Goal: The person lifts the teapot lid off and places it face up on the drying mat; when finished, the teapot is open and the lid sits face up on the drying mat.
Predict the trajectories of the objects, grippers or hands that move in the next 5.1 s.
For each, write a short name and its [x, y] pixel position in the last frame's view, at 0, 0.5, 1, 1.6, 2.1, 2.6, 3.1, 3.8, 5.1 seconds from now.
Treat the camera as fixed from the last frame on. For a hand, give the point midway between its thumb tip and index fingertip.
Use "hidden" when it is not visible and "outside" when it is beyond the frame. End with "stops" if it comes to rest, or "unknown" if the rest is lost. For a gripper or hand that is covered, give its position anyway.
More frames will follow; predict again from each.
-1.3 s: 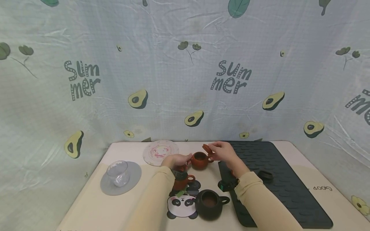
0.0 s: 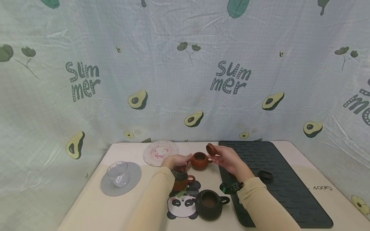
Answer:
red-brown clay teapot lid: [212, 150] [211, 153] [211, 152] [214, 152] [217, 152] [222, 154] [228, 152] [231, 152] [237, 154]
right hand: [209, 148] [209, 150] [210, 148] [213, 147] [215, 146] [217, 150] [219, 153] [223, 154] [231, 154]

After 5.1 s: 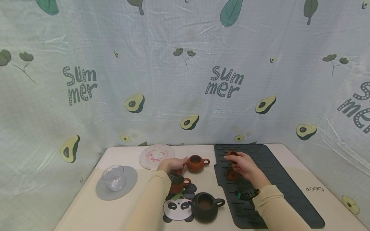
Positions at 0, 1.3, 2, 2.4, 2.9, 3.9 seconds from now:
red-brown clay teapot lid: [232, 155] [244, 154] [250, 156] [254, 157] [263, 161] [279, 171]
right hand: [226, 155] [238, 154] [246, 155] [250, 156] [259, 159] [275, 171]

